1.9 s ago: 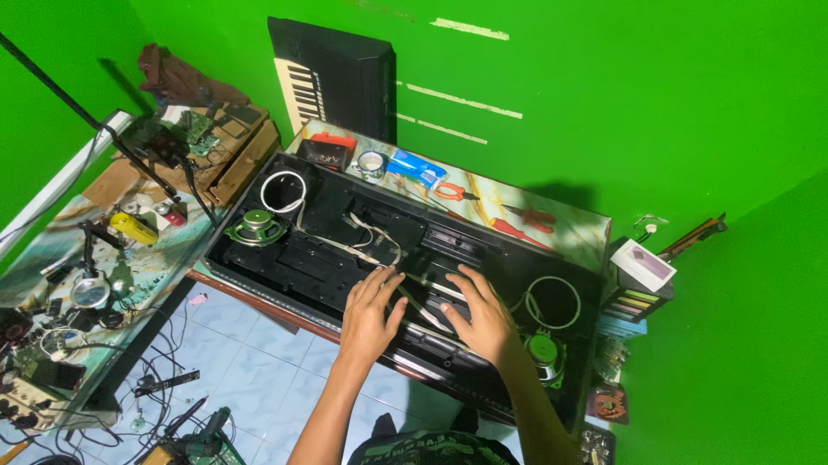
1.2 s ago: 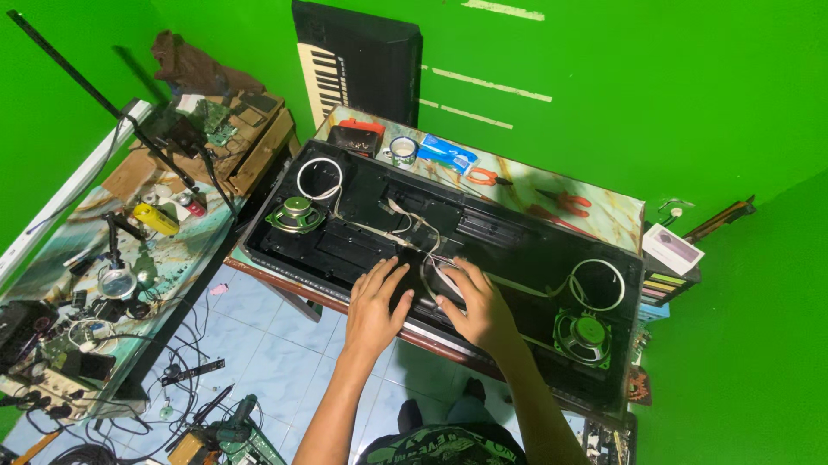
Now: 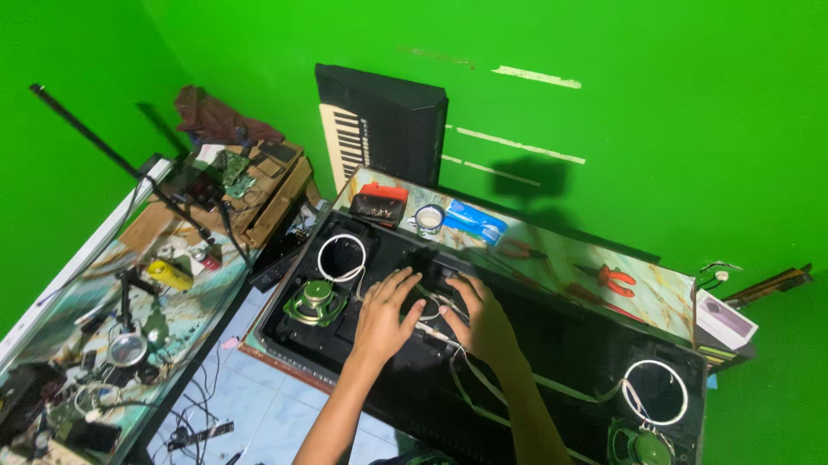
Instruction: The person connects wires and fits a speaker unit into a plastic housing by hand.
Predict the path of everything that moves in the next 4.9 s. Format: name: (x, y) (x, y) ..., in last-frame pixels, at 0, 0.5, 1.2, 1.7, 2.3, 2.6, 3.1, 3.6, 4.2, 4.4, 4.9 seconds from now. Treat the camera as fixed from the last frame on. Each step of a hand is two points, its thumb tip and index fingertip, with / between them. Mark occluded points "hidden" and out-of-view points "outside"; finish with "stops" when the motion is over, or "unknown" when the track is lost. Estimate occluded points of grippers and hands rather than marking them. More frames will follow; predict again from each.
left hand: (421, 302)/(417, 275) (436, 266)/(440, 242) (454, 226)/(459, 210) (467, 222)/(471, 211) (458, 229)/(458, 226) (459, 235)/(459, 233) (463, 240)/(467, 234) (465, 225)/(470, 223) (460, 241)/(474, 231) (456, 259)/(469, 248) (440, 289)/(451, 281)
right hand: (442, 310)/(451, 280) (456, 283)/(469, 256) (466, 229)/(464, 218) (468, 225)/(472, 212) (476, 234)/(476, 230) (473, 244)/(474, 239) (473, 238)/(476, 235) (476, 224)/(482, 221) (472, 248)/(478, 246) (475, 261)/(477, 260) (476, 307)/(478, 307)

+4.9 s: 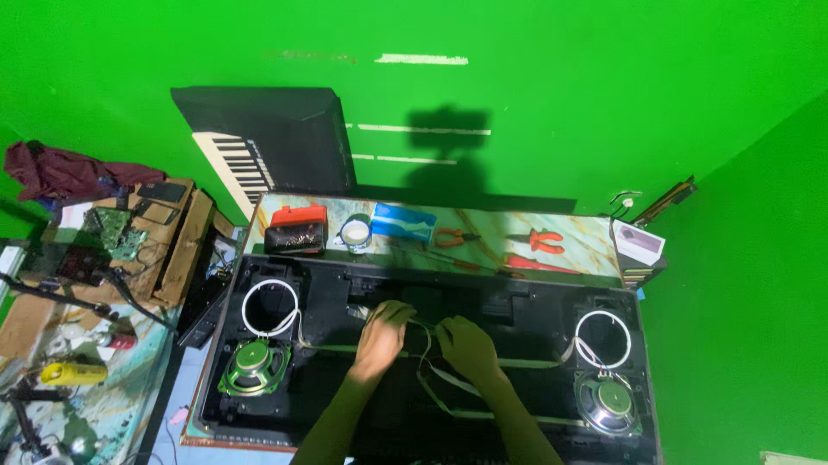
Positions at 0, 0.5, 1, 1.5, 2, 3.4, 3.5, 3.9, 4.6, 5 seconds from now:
round speaker with metal frame: (255, 368) (255, 368) (255, 368) (255, 368) (255, 368) (255, 368) (255, 368) (287, 366) (297, 364) (297, 362)
small teal brush: hidden (426, 354) (440, 361) (436, 361) (431, 371) (336, 366) (331, 365) (333, 369) (333, 367) (330, 362)
left hand: (401, 322)/(410, 311) (404, 350)/(413, 339) (406, 365)/(422, 350) (404, 372)/(420, 355) (402, 385)/(414, 363) (306, 371)/(304, 356) (300, 370)/(299, 357) (288, 377)/(287, 359) (283, 380)/(278, 362) (279, 380)/(272, 361)
right hand: (441, 330)/(443, 327) (447, 359)/(451, 358) (458, 364)/(461, 361) (455, 369)/(460, 370) (450, 373)/(453, 372) (359, 372)/(366, 371) (354, 373)/(360, 371) (346, 376)/(353, 370) (344, 372)/(346, 366) (342, 371)/(343, 364)

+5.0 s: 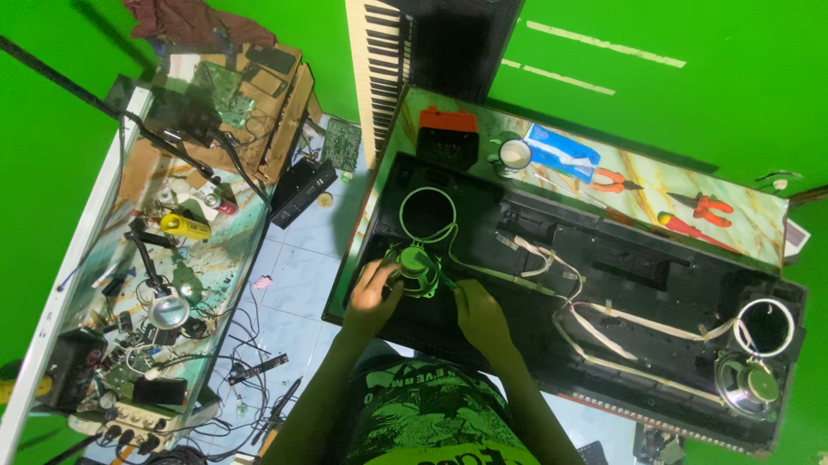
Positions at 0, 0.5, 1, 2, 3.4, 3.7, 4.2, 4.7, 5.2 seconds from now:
small teal brush: (446, 279) (423, 273) hidden hidden hidden hidden hidden hidden hidden
left hand: (401, 284)/(397, 265) (387, 277)/(386, 254) (388, 277)/(382, 256) (388, 279)/(384, 253) (384, 273)/(381, 253) stops
right hand: (458, 290)/(458, 284) (426, 287)/(425, 271) (433, 282)/(435, 273) (435, 283)/(437, 273) (429, 286)/(429, 273) (423, 288)/(424, 272) (419, 291)/(419, 277) stops

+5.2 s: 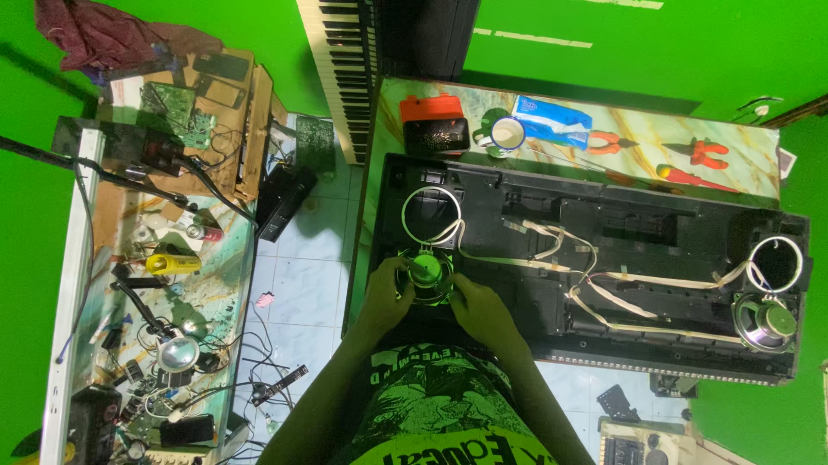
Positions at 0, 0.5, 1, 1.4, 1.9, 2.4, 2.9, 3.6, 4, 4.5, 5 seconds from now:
right hand: (452, 295)/(450, 282) (448, 296)/(448, 282) (450, 297)/(449, 282) (448, 301)/(445, 288) (445, 305)/(442, 293) (442, 299)/(442, 287) (445, 293)/(444, 288) (459, 294)/(462, 293) (466, 293)/(470, 290) (462, 282)/(464, 275) (459, 277)/(457, 265)

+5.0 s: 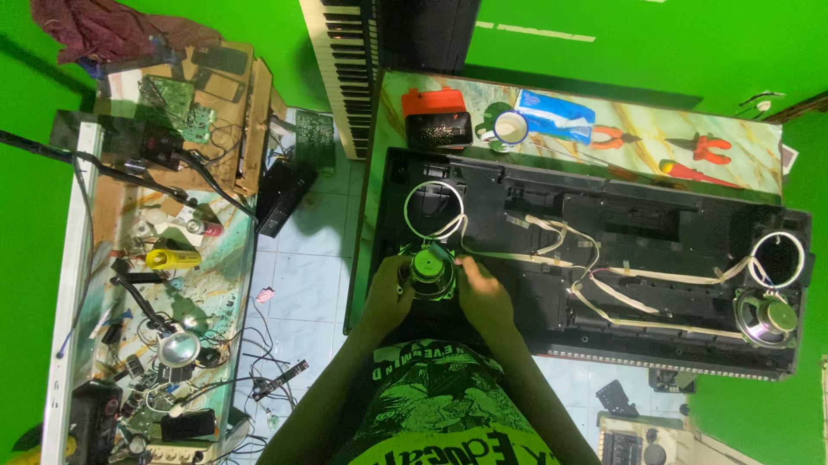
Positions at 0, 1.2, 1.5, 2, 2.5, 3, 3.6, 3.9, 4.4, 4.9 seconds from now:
left hand: (409, 284)/(409, 259) (407, 282)/(403, 260) (404, 285)/(403, 261) (407, 285)/(406, 261) (417, 282)/(413, 262) (418, 282)/(412, 261) (419, 280)/(412, 263) (414, 279)/(411, 262) (397, 271)/(404, 259) (398, 272)/(405, 261)
right hand: (461, 274)/(459, 262) (441, 281)/(437, 269) (462, 263)/(460, 252) (465, 267)/(462, 255) (462, 290)/(463, 281) (460, 289)/(462, 278) (469, 295)/(470, 294) (446, 287)/(447, 283) (443, 293)/(442, 284) (451, 293)/(452, 286)

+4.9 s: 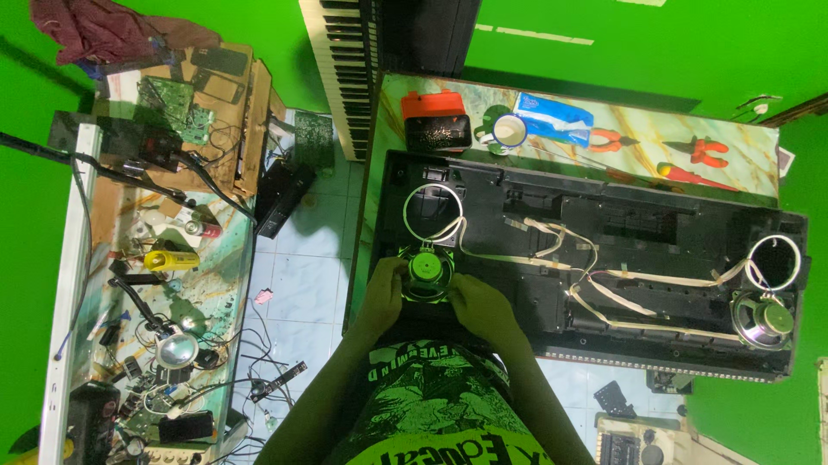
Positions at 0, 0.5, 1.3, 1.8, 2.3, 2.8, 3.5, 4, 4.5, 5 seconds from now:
left hand: (397, 272)/(404, 261) (398, 274)/(403, 261) (402, 282)/(395, 264) (399, 283)/(398, 270) (392, 279)/(401, 270) (393, 278)/(400, 272) (401, 283)/(400, 273) stops
right hand: (450, 293)/(451, 286) (448, 302)/(450, 291) (443, 305)/(445, 301) (443, 301)/(443, 293) (431, 295)/(430, 287) (435, 301)/(433, 294) (436, 316)/(431, 306) (442, 312)/(438, 305) stops

